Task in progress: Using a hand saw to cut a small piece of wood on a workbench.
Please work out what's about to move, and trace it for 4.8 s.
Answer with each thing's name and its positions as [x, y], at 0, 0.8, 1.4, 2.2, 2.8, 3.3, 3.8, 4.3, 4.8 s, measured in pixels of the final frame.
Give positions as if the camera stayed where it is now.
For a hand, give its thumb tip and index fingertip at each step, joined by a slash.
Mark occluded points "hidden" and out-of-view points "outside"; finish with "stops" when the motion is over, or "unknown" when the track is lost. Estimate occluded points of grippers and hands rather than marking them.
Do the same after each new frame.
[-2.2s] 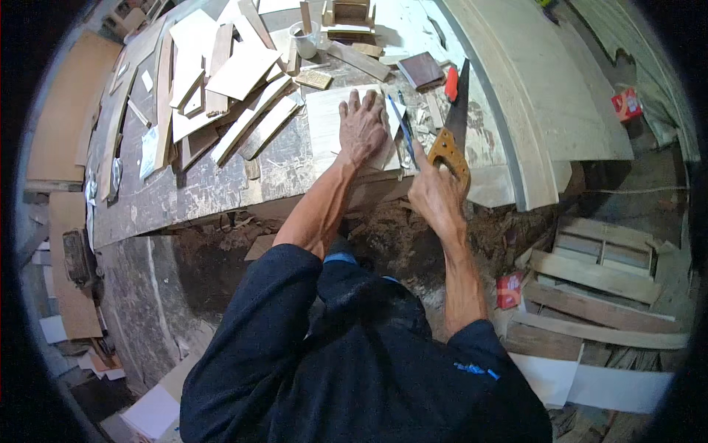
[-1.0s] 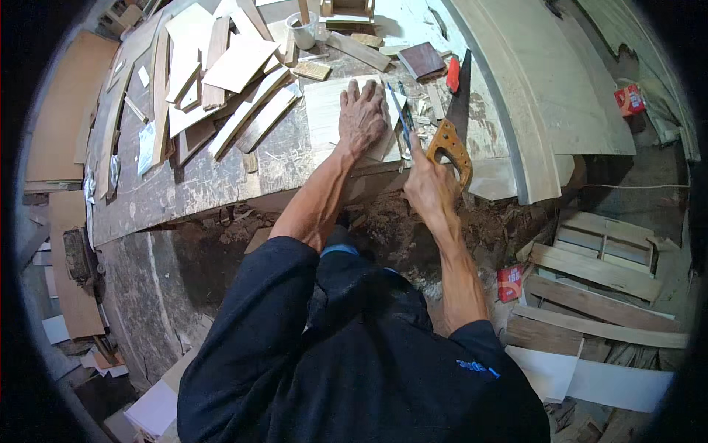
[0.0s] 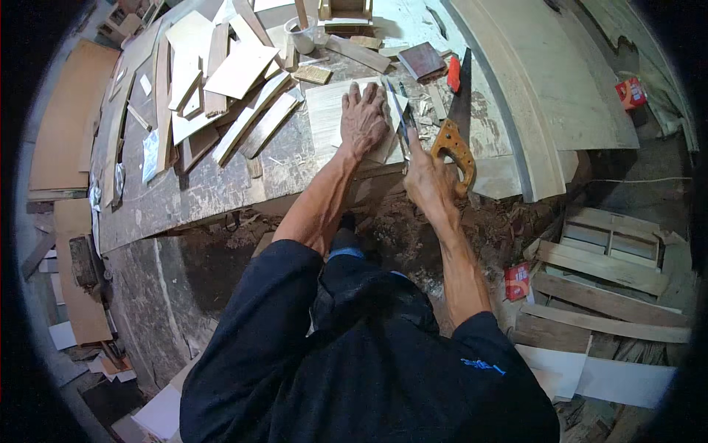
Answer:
left hand: [384, 105]/[380, 87] [386, 104]/[382, 86] [383, 106]/[369, 82] [373, 91]/[359, 87] [387, 87]/[370, 77] [379, 89]/[372, 83] [391, 89]/[383, 81] [391, 91]/[384, 82] [384, 91]/[376, 86]

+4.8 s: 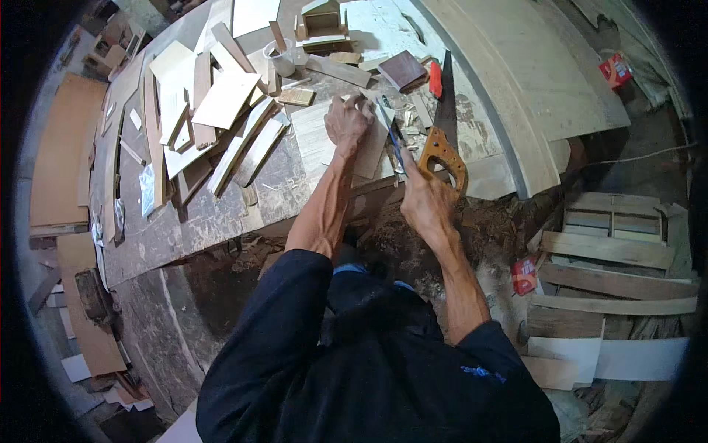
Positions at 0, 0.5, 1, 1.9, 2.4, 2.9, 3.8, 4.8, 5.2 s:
small blue hand saw: [392, 131] [397, 112] [397, 120] [391, 119] [394, 128] [394, 118] [392, 130] [394, 112] [392, 131]
right hand: [410, 178]/[404, 140] [414, 166]/[411, 129] [414, 162]/[410, 125] [407, 177]/[406, 136] [413, 185]/[409, 142] [410, 163]/[407, 131] [412, 179]/[406, 140] [411, 164]/[408, 127] [413, 184]/[408, 144]

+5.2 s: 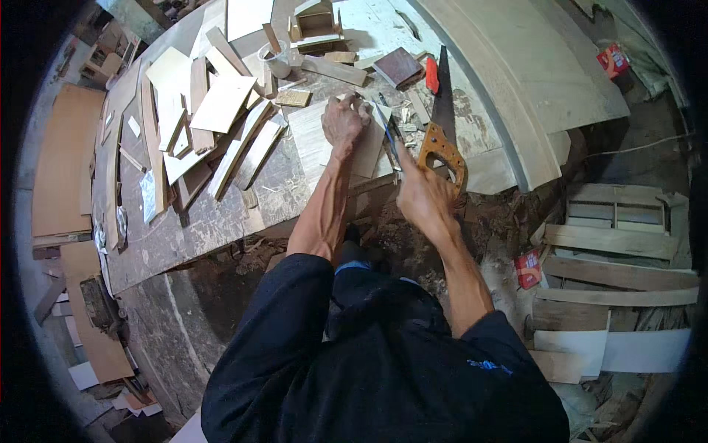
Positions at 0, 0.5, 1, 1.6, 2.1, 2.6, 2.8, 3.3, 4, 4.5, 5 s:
small blue hand saw: [388, 131] [390, 114] [394, 125] [388, 121] [388, 136] [388, 119] [388, 121] [395, 135] [391, 120] [389, 126] [383, 116]
left hand: [365, 106]/[356, 96] [373, 104]/[363, 94] [371, 101]/[360, 91] [367, 106]/[358, 98] [357, 107]/[348, 98] [367, 101]/[357, 92] [366, 99]/[356, 90] [364, 94]/[357, 91] [368, 99]/[362, 92] [366, 94]/[357, 92] [361, 101]/[344, 84]
right hand: [411, 183]/[405, 143] [406, 161]/[400, 125] [412, 170]/[405, 136] [408, 167]/[400, 130] [412, 183]/[405, 142] [406, 164]/[403, 130] [403, 167]/[401, 132] [416, 181]/[411, 149] [407, 163]/[403, 131] [407, 175]/[405, 140] [403, 160]/[398, 130]

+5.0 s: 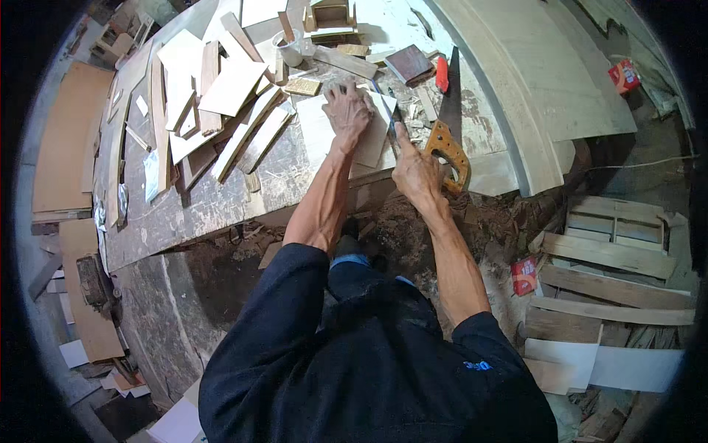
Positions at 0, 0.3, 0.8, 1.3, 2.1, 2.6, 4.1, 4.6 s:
small blue hand saw: [388, 112] [386, 112] [397, 129] [399, 134] [396, 117] [398, 126] [391, 119] [391, 113]
left hand: [367, 96]/[352, 78] [373, 111]/[355, 91] [369, 108]/[361, 89] [372, 98]/[363, 85] [377, 95]/[370, 94] [372, 98]/[365, 101] [368, 83]/[361, 86] [369, 88]/[366, 92]
right hand: [405, 157]/[402, 126] [404, 159]/[401, 129] [418, 176]/[413, 145] [416, 188]/[415, 154] [415, 164]/[412, 133] [417, 172]/[414, 141] [409, 168]/[403, 134] [411, 163]/[409, 133]

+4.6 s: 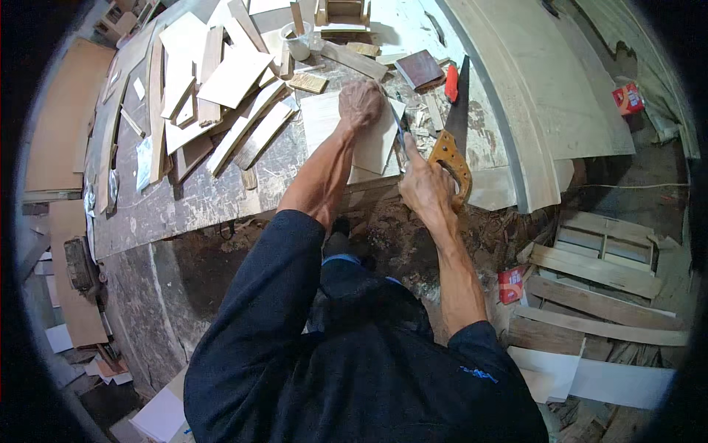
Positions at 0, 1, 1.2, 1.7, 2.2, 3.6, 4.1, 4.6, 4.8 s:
small blue hand saw: [397, 121] [401, 115] [402, 128] [398, 142] [397, 124] [395, 128] [399, 118] [398, 118] [401, 133]

